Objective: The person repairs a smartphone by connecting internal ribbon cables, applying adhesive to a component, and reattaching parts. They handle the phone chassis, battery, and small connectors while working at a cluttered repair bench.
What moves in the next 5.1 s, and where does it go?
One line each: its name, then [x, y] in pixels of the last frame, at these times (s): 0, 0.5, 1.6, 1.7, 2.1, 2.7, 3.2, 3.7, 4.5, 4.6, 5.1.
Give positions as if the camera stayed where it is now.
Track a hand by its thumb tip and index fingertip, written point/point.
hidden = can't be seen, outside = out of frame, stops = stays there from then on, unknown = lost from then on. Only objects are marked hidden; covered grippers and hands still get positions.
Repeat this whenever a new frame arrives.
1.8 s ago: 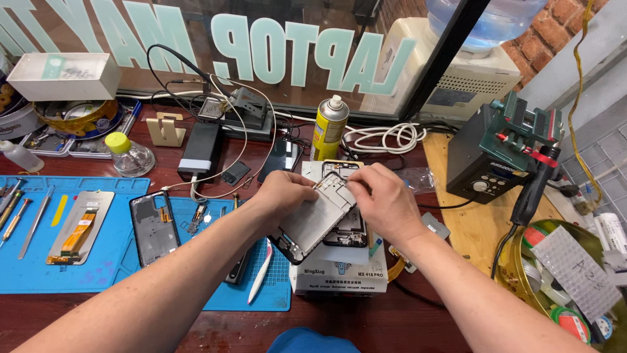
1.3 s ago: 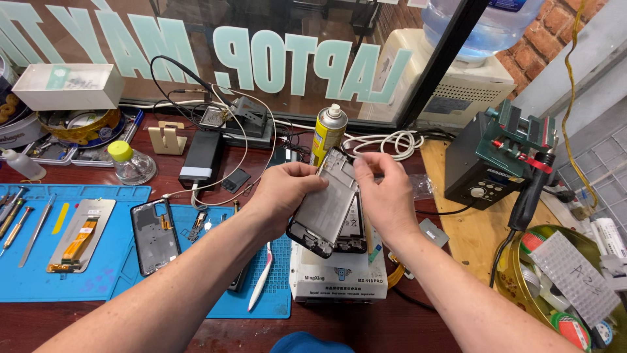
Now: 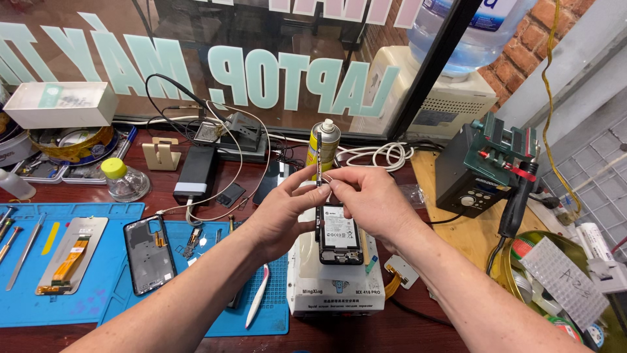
bare silver phone mid-frame: [319, 186] [313, 192] [316, 193] [317, 193] [315, 196] [310, 205] [318, 207] [321, 209] [328, 209] stops
metal tweezers: [326, 179] [326, 187] [329, 182] [330, 182] [330, 184] [326, 185] [330, 184] [333, 179] [340, 173] stops
left hand: [325, 188]/[321, 164] [328, 201]/[313, 171] [321, 187]/[327, 173] [323, 187]/[329, 173] [325, 190]/[334, 179] [321, 188]/[331, 191] [328, 191]/[336, 186] [331, 191]/[336, 184] [340, 190]/[339, 184] stops
right hand: [331, 186]/[321, 177] [331, 192]/[322, 187] [336, 184]/[326, 180] [336, 184]/[326, 181] [337, 187]/[329, 183] [333, 191]/[327, 187] [335, 187]/[330, 184] [339, 184]/[336, 183] [342, 182]/[341, 181] [342, 181]/[340, 181] [342, 182]/[345, 188]

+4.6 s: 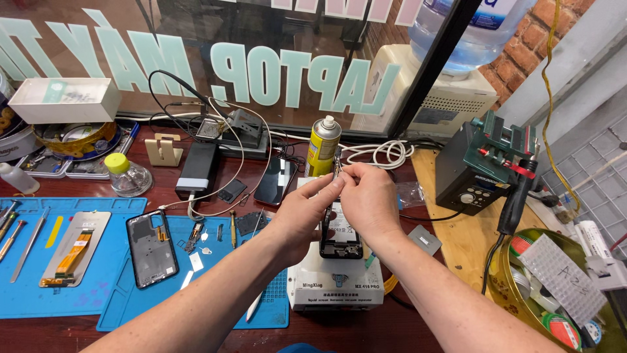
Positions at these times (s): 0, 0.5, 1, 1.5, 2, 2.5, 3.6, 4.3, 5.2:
bare silver phone mid-frame: [329, 201] [328, 203] [330, 205] [332, 205] [328, 199] [333, 203] [294, 178] [288, 171] [282, 175]
left hand: [339, 182]/[340, 178] [338, 184]/[341, 180] [342, 181]/[333, 180] [344, 179]/[334, 178] [346, 184]/[329, 179] [342, 180]/[344, 184] [288, 179]/[306, 171] [286, 183]/[298, 174] [275, 182]/[281, 163]

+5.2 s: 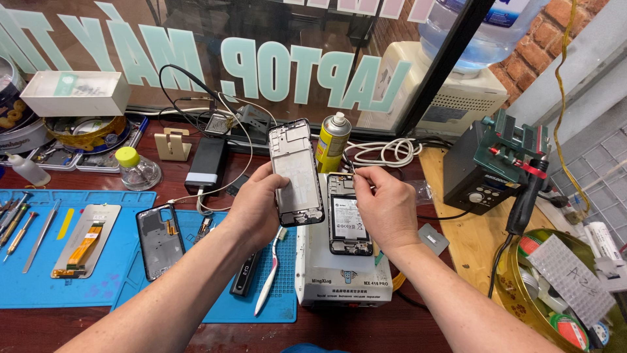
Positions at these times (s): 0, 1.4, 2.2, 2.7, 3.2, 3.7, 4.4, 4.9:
bare silver phone mid-frame: [296, 173] [197, 166] stops
metal tweezers: [350, 171] [343, 183] [336, 189] [334, 186] [338, 179] [352, 175] stops
left hand: [286, 179]/[292, 160] [194, 174]/[189, 174] [314, 190]/[316, 188] [323, 196]/[322, 192] [336, 206]/[327, 207] [347, 217]/[332, 214] [361, 200]/[343, 169] [357, 191]/[345, 171]
right hand: [357, 178]/[354, 176] [349, 190]/[350, 184] [339, 191]/[340, 189] [335, 190]/[337, 189] [342, 183]/[343, 180] [356, 180]/[357, 177] stops

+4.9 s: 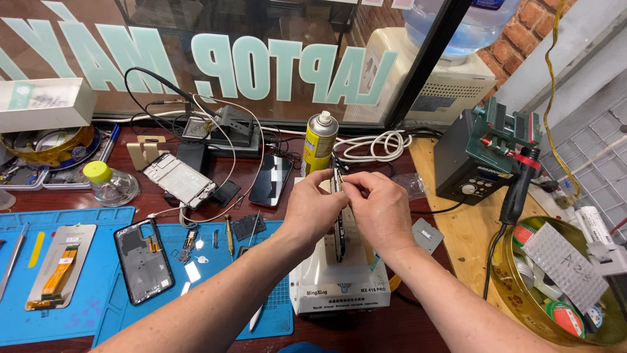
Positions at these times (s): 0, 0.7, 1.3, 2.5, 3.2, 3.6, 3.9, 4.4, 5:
phone chassis with battery: [338, 208] [332, 219] stops
metal tweezers: [342, 179] [325, 198] [311, 195] [321, 193] stops
left hand: [347, 197]/[334, 174] [318, 214]/[316, 203] [308, 197]/[307, 190] stops
right hand: [346, 185]/[346, 179] [331, 202]/[331, 199] [316, 200]/[316, 198] [329, 198]/[326, 191] [325, 199]/[321, 196] stops

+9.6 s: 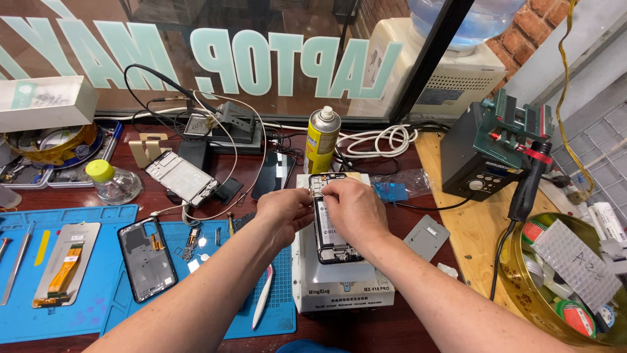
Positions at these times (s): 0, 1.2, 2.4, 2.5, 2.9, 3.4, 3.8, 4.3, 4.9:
phone chassis with battery: [334, 218] [334, 218] [335, 196] [333, 189] [344, 190] [346, 189] [349, 184] stops
metal tweezers: [320, 194] [320, 194] [391, 166] [397, 163] [376, 166] [376, 168] [379, 179] stops
left hand: [309, 196]/[312, 195] [309, 196]/[310, 197] [332, 185]/[330, 183] [332, 180]/[330, 173] [333, 193]/[337, 184] [338, 190]/[346, 182] [344, 195]/[349, 190] [340, 195]/[333, 178] [344, 196]/[346, 195]
right hand: [327, 197]/[325, 193] [327, 195]/[324, 196] [372, 167]/[370, 163] [377, 162]/[375, 155] [356, 174]/[355, 168] [355, 176]/[356, 169] [365, 177]/[361, 165] stops

